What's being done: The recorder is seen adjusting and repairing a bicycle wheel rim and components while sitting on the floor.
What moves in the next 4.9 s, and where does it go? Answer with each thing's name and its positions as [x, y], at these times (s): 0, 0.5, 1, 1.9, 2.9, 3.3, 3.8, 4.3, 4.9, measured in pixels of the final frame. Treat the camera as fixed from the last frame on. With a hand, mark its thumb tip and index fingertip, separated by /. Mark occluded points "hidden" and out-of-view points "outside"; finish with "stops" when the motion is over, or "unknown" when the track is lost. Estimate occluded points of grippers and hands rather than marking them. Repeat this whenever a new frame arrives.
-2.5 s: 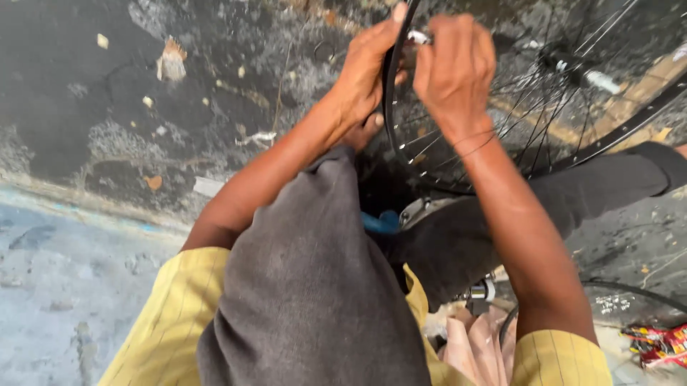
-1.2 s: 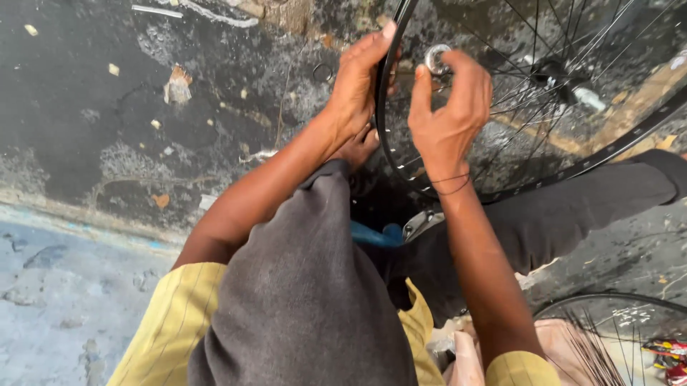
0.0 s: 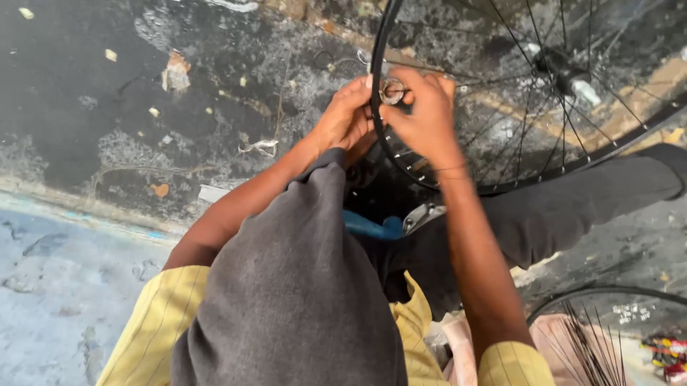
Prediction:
round silver spoke wrench: [392, 91] [393, 87] [393, 82] [391, 81] [393, 82] [393, 81] [394, 70] [392, 78] [395, 77]
left hand: [369, 79]/[385, 78] [372, 78]/[388, 74] [371, 74]/[387, 76] [369, 74]/[382, 75] [372, 71]/[389, 74] [369, 62]/[377, 61] [372, 63]/[379, 70] [369, 70]/[380, 69] [372, 73]/[385, 68]
right hand: [396, 105]/[401, 74] [404, 96]/[412, 56] [390, 98]/[401, 70] [390, 99]/[394, 69] [391, 97]/[402, 77] [388, 93]/[399, 81] [403, 80]/[413, 52] [394, 93]/[403, 65] [409, 88]/[417, 52]

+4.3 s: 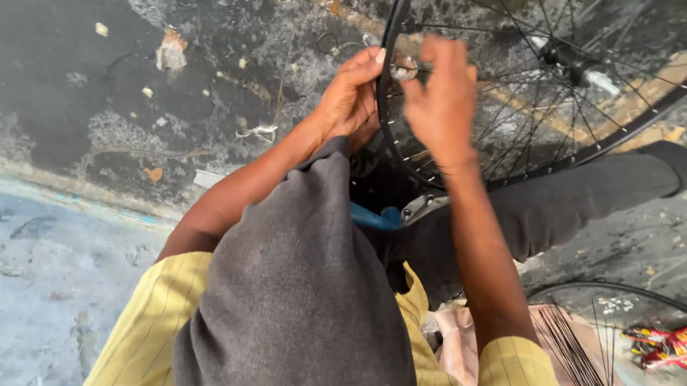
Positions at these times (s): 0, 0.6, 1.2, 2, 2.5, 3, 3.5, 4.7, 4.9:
round silver spoke wrench: [404, 68] [407, 66] [406, 63] [452, 39] [403, 66] [401, 62] [396, 66] [420, 59] [462, 42]
left hand: [379, 57]/[391, 57] [382, 60]/[396, 56] [383, 54]/[397, 55] [379, 36]/[377, 54] [377, 62]/[387, 59] [374, 57]/[384, 61] [373, 56]/[383, 57] [369, 19]/[385, 33] [381, 24]/[384, 42]
right hand: [405, 83]/[417, 54] [420, 79]/[432, 40] [412, 72]/[428, 43] [434, 54]/[452, 40] [404, 69]/[415, 40] [400, 78]/[410, 54] [399, 77]/[408, 47] [412, 72]/[422, 65] [449, 53]/[470, 29]

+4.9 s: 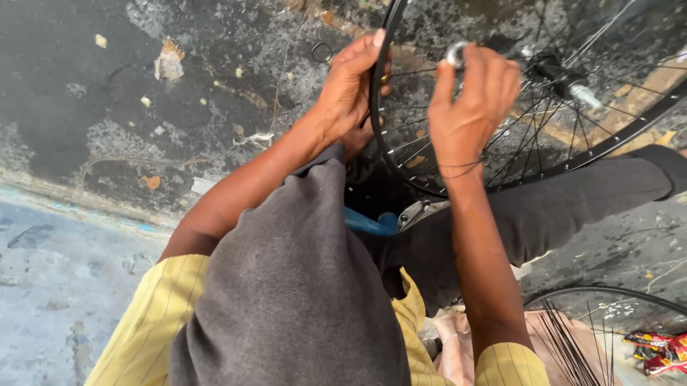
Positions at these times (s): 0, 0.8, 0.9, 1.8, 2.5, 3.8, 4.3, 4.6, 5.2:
black spoked bicycle wheel: [553, 73] [551, 75] [550, 78] [549, 81] [550, 72] [564, 79] [563, 82] [564, 83] [550, 85]
round silver spoke wrench: [458, 55] [399, 60] [400, 60] [398, 66] [408, 54] [411, 61] [414, 57] [413, 62] [431, 70]
left hand: [380, 36]/[383, 54] [375, 49]/[389, 52] [376, 48]/[393, 55] [376, 42]/[397, 49] [385, 41]/[400, 53] [392, 40]/[406, 47] [391, 44]/[401, 51] [390, 45]/[400, 55] [387, 12]/[403, 35]
right hand: [446, 65]/[466, 43] [398, 77]/[408, 57] [402, 70]/[414, 44] [401, 81]/[410, 48] [400, 74]/[415, 58] [414, 67]/[434, 29] [410, 74]/[417, 53] [416, 73]/[421, 57] [414, 70]/[424, 71]

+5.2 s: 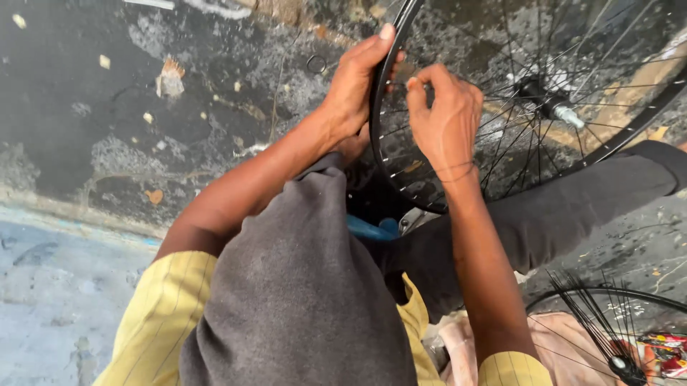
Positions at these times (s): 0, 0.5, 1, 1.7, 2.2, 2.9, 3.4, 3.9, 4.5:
round silver spoke wrench: [425, 84] [416, 82] [402, 80] [408, 81] [401, 85] [410, 68] stops
left hand: [381, 31]/[397, 51] [384, 61]/[392, 68] [383, 62]/[392, 68] [386, 67]/[395, 72] [383, 70]/[392, 76] [383, 58]/[383, 74] [387, 53]/[398, 69] stops
right hand: [409, 84]/[418, 85] [415, 86]/[430, 66] [404, 93]/[415, 63] [408, 89]/[423, 66] [402, 95]/[411, 77] [407, 76]/[414, 51] [403, 89]/[418, 50] [415, 82]/[426, 54] [409, 84]/[414, 67]

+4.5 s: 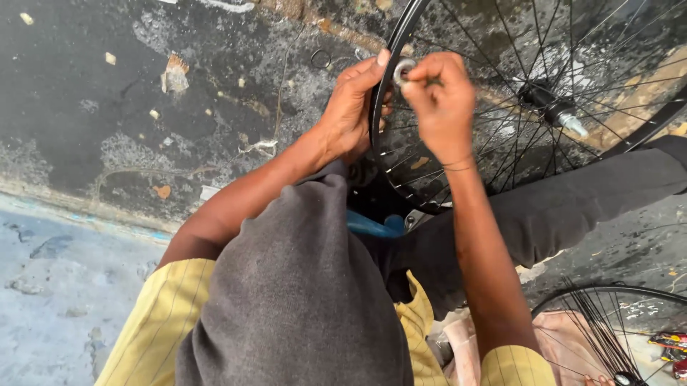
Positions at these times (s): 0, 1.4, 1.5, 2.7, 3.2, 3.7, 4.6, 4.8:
black spoked bicycle wheel: [545, 102] [537, 104] [536, 104] [534, 101] [535, 103] [541, 84] [543, 85] [546, 87]
round silver spoke wrench: [405, 73] [424, 90] [424, 91] [398, 81] [398, 81] [395, 60] [397, 73] [398, 74]
left hand: [382, 53]/[393, 72] [376, 65]/[400, 77] [378, 68]/[401, 76] [377, 65]/[399, 66] [376, 59]/[395, 73] [372, 39]/[373, 65] [373, 57]/[386, 73] [375, 54]/[394, 68]
right hand: [404, 87]/[409, 70] [418, 96]/[431, 82] [418, 97]/[433, 84] [393, 97]/[407, 80] [394, 95]/[400, 77] [392, 73]/[399, 65] [396, 90]/[404, 75] [400, 90]/[406, 56]

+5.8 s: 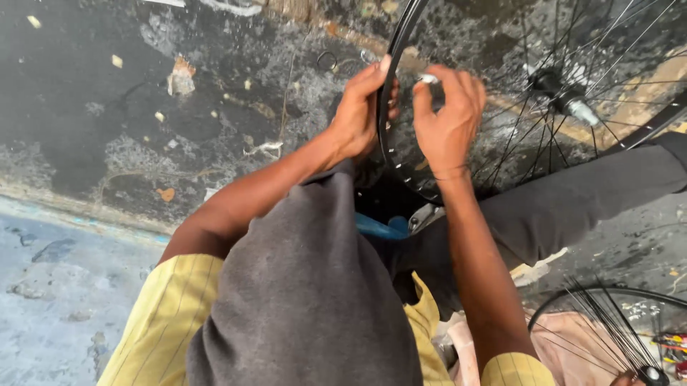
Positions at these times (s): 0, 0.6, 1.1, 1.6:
round silver spoke wrench: [428, 79] [413, 73] [435, 79] [412, 76]
left hand: [383, 58]/[391, 71] [389, 66]/[405, 63] [391, 70]/[413, 67] [387, 63]/[402, 67]
right hand: [430, 79]/[441, 65] [418, 88]/[422, 71] [430, 91]/[449, 73] [410, 86]/[419, 68]

